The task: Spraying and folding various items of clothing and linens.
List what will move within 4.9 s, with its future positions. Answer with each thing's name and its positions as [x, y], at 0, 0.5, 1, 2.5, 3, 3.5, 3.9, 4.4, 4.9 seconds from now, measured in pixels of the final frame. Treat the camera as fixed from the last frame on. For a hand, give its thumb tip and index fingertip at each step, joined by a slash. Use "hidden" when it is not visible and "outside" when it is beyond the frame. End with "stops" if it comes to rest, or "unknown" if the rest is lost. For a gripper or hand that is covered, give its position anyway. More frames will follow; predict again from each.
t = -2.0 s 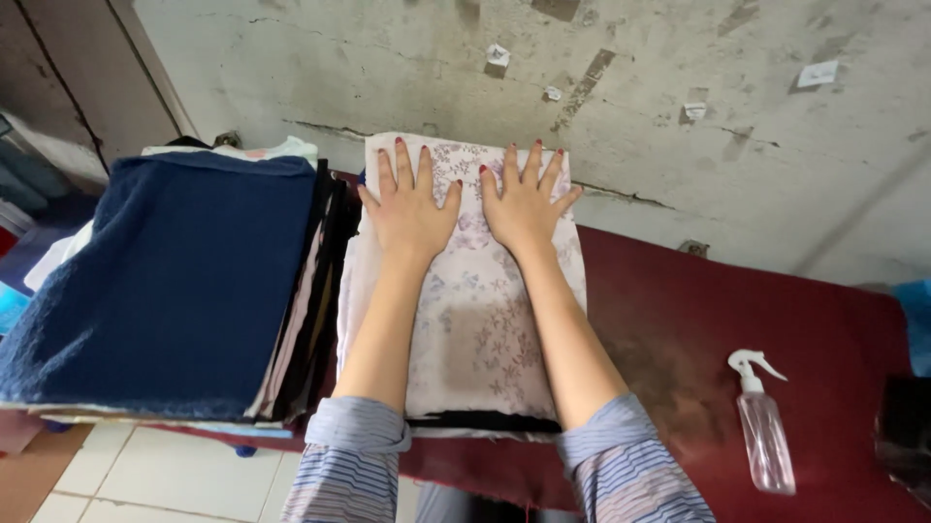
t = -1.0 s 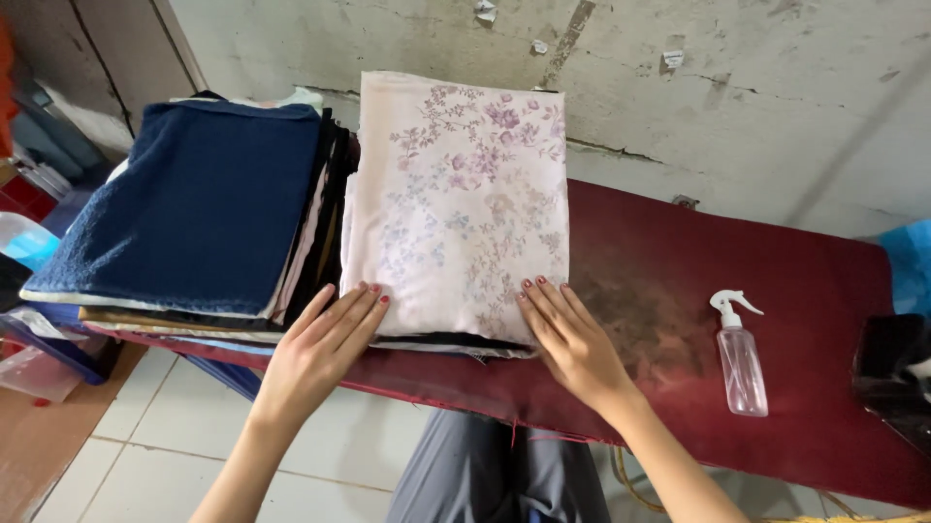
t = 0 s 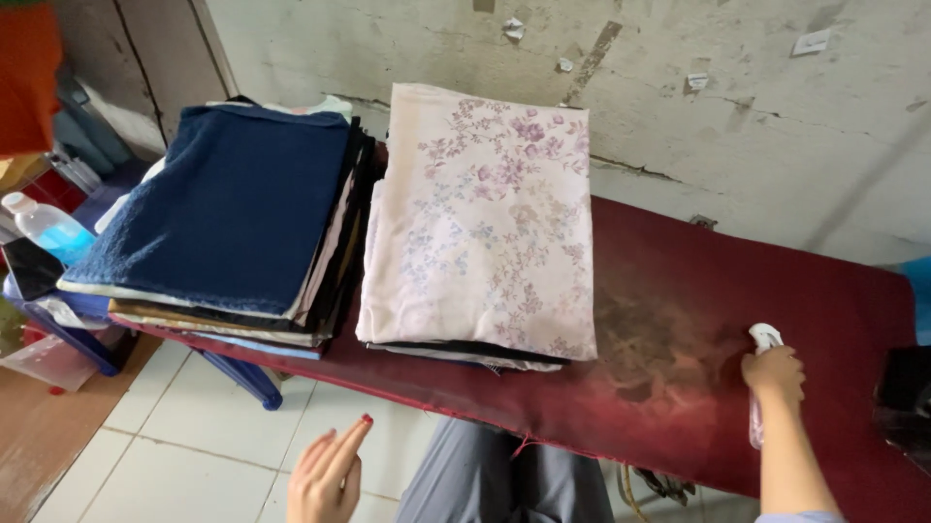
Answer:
clear spray bottle: [761, 389] [590, 203] [597, 381] [595, 331] stops
navy blue towel: [233, 211] [233, 211] [233, 211] [280, 353] [462, 467] [623, 413] [706, 386] [706, 387] [725, 391]
left hand: [350, 453]/[363, 423] [397, 491]/[412, 463] [377, 489]/[393, 468] [261, 364]/[262, 346] [624, 510]/[615, 484] outside [610, 455]/[603, 432] [612, 456]/[615, 435] [607, 458]/[610, 442]
right hand: [744, 348]/[788, 341] [598, 116]/[576, 138] [533, 320]/[532, 325] [422, 404]/[380, 388] [469, 362]/[471, 330] [695, 366]/[740, 349] [686, 403]/[731, 397] [730, 467]/[748, 455] [606, 345]/[658, 313]

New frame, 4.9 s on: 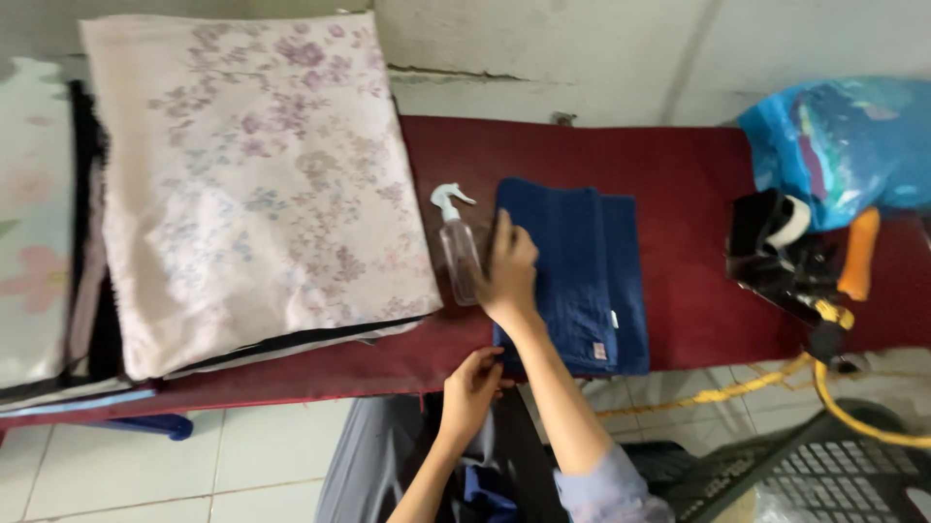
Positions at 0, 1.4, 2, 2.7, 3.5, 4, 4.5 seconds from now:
clear spray bottle: [460, 254] [669, 398] [674, 424] [654, 409] [644, 346] [678, 443] [685, 446]
navy blue towel: [573, 279] [573, 279] [580, 272] [570, 275] [567, 278] [570, 275] [671, 264]
left hand: [497, 367]/[498, 350] [529, 349]/[517, 321] [597, 338]/[603, 328] [474, 302]/[463, 292] [492, 301]/[486, 287] [615, 369]/[625, 334] [676, 198]/[675, 209]
right hand: [468, 260]/[506, 211] [688, 340]/[656, 333] [716, 369]/[670, 357] [699, 352]/[649, 340] [674, 293]/[641, 303] [709, 389]/[668, 395] [730, 399]/[680, 393]

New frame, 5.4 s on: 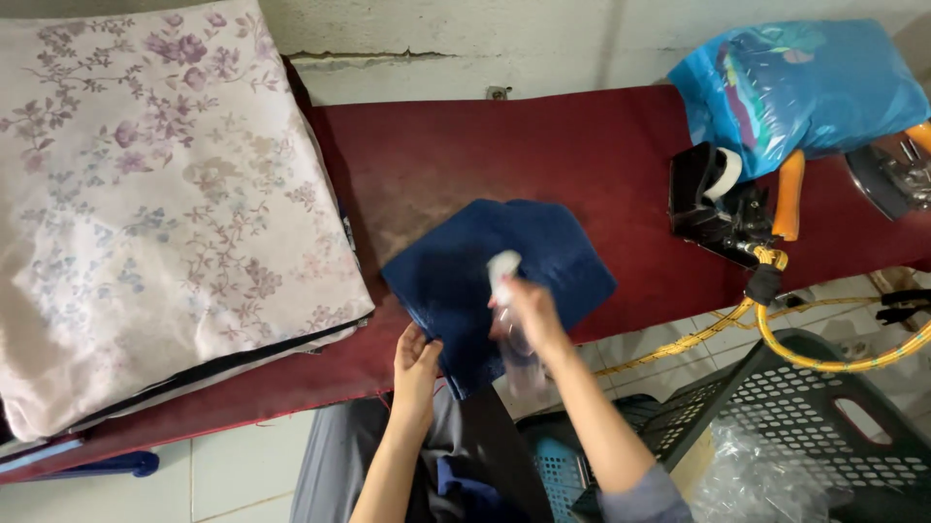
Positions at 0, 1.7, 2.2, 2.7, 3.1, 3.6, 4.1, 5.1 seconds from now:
clear spray bottle: [515, 334] [560, 225] stops
navy blue towel: [495, 283] [507, 336] hidden outside outside outside stops
left hand: [437, 341]/[426, 317] [409, 356]/[423, 338] unknown
right hand: [509, 281]/[496, 300] [640, 290]/[617, 309] outside [254, 210]/[249, 208] [268, 234]/[261, 201] [174, 146]/[136, 66] [117, 83]/[130, 20] [112, 96]/[126, 23]

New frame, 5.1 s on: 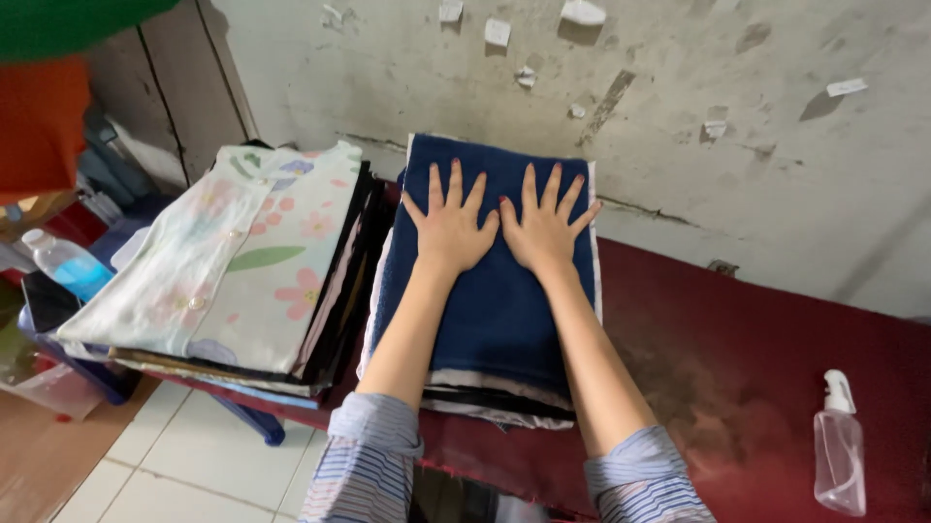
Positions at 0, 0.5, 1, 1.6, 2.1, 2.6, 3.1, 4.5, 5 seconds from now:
pale floral button-up shirt: [233, 257] [233, 257] [233, 257] [233, 257] [233, 257] [250, 254] [257, 255] hidden hidden
left hand: [496, 215]/[481, 175] [471, 241]/[461, 191] [444, 392]/[442, 323] [432, 380]/[454, 343] [360, 397]/[366, 356] [194, 342]/[201, 345] [171, 293]/[165, 304] unknown
right hand: [504, 203]/[533, 167] [505, 245]/[514, 204] [550, 416]/[553, 322] [570, 398]/[543, 352] [594, 441]/[593, 395] [622, 446]/[638, 408] [622, 445]/[636, 411] unknown

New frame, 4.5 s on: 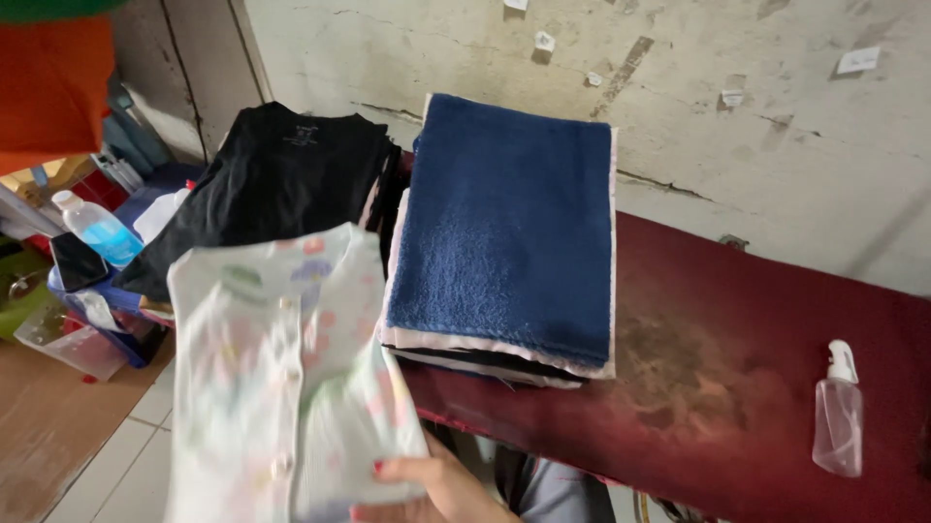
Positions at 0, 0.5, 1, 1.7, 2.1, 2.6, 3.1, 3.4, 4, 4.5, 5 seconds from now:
clear spray bottle: [838, 418] [838, 418] [838, 418] [838, 418] outside [672, 393] [777, 443] [716, 416] [669, 383] [741, 414] [726, 419]
pale floral button-up shirt: hidden hidden outside [779, 357] [787, 357] [772, 359] [868, 419] [870, 419] [855, 404] stops
black T-shirt: [276, 186] [276, 186] [276, 186] [276, 186] [276, 186] [276, 186] [276, 186] [276, 186] [276, 186] [273, 206] [284, 158]

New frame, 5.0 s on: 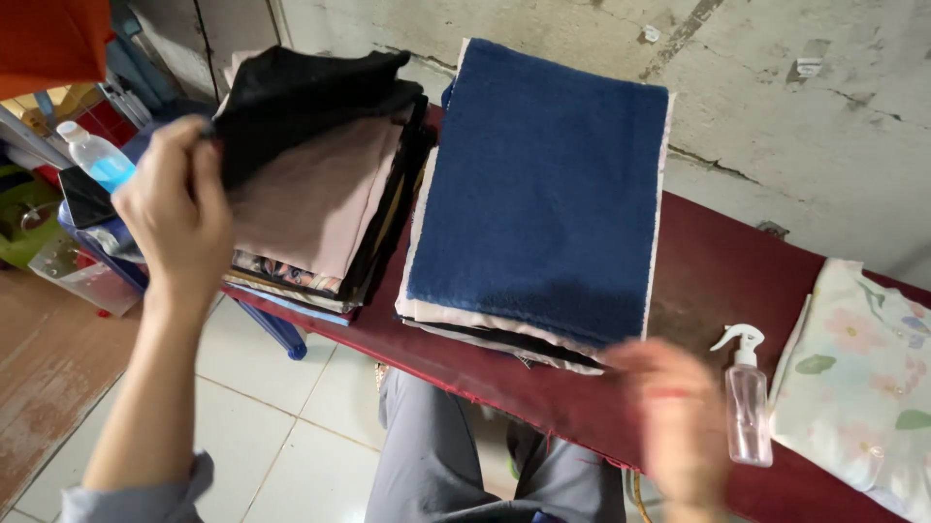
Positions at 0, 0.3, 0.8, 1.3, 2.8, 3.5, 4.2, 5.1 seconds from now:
clear spray bottle: [746, 405] [746, 405] [746, 405] hidden [761, 508] [704, 466] [754, 421] [745, 372]
black T-shirt: [298, 99] [298, 207] [292, 211] [666, 426] [700, 338] stops
left hand: [195, 144]/[200, 136] [314, 299]/[316, 284] [174, 265]/[180, 272] unknown
right hand: [664, 388]/[628, 359] [377, 288]/[357, 282] [339, 289]/[330, 277] [857, 416]/[776, 352] outside/[817, 488] [753, 461]/[748, 402] [793, 364]/[795, 363] [362, 345]/[337, 340]

